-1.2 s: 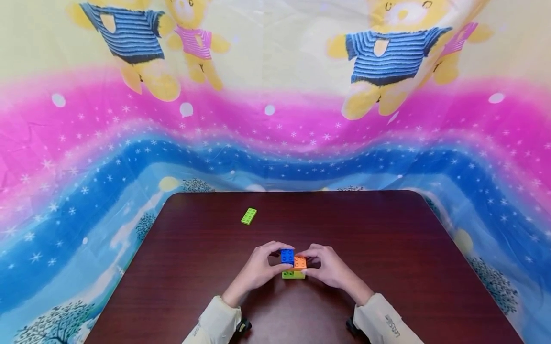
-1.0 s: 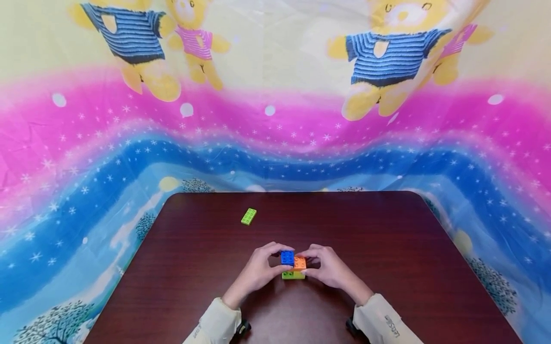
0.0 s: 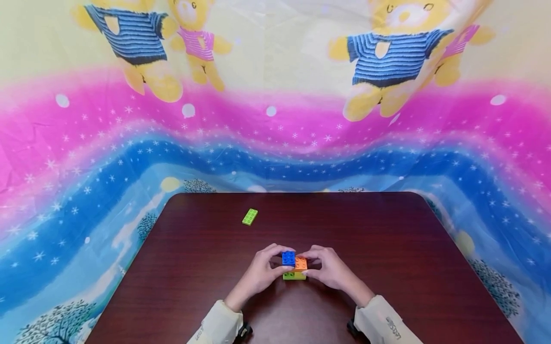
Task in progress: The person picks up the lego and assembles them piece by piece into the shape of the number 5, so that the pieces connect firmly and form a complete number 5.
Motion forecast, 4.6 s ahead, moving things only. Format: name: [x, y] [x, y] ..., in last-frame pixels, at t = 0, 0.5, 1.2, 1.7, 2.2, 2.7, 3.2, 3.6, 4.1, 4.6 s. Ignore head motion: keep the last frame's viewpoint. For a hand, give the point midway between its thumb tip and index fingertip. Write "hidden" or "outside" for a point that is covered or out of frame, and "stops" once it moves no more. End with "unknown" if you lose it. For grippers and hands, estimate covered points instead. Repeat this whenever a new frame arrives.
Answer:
left hand: [297, 260] [297, 260] [296, 261] [296, 261] [296, 260] [296, 261] [296, 261] [296, 261] [257, 220] [250, 215]

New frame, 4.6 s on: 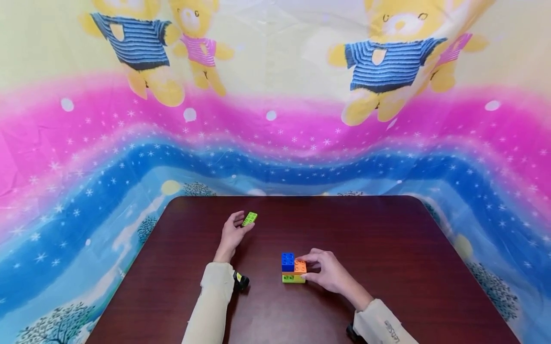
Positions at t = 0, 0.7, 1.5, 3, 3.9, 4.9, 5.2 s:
lime green flat lego plate: [250, 220] [250, 219] [251, 218] [274, 220] [289, 245] [294, 255] [294, 256]
left hand: [250, 218] [251, 220] [252, 219] [274, 222] [288, 246] [294, 257] [294, 257]

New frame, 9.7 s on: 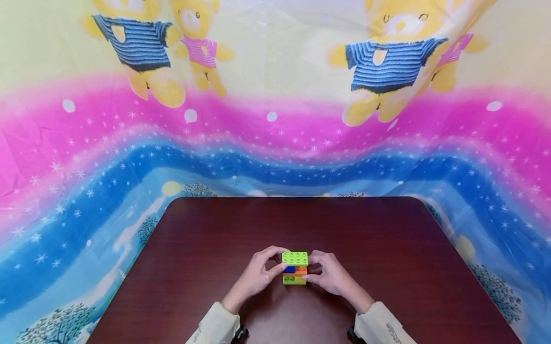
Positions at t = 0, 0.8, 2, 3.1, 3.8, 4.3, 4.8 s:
lime green flat lego plate: [295, 259] [295, 259] [295, 259] [295, 255] [294, 248] [294, 242] [293, 239]
blue square lego brick: [290, 269] [290, 269] [290, 269] [290, 267] [289, 260] [288, 254] [288, 251]
left hand: [293, 260] [293, 261] [293, 262] [293, 258] [292, 251] stops
right hand: [302, 273] [303, 273] [303, 273] [302, 271] [302, 266] [302, 260] [302, 257]

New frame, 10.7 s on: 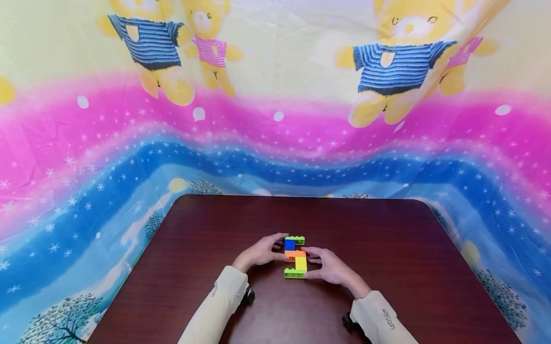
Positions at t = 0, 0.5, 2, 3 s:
left hand: [292, 246] [292, 246] [266, 238] [235, 206]

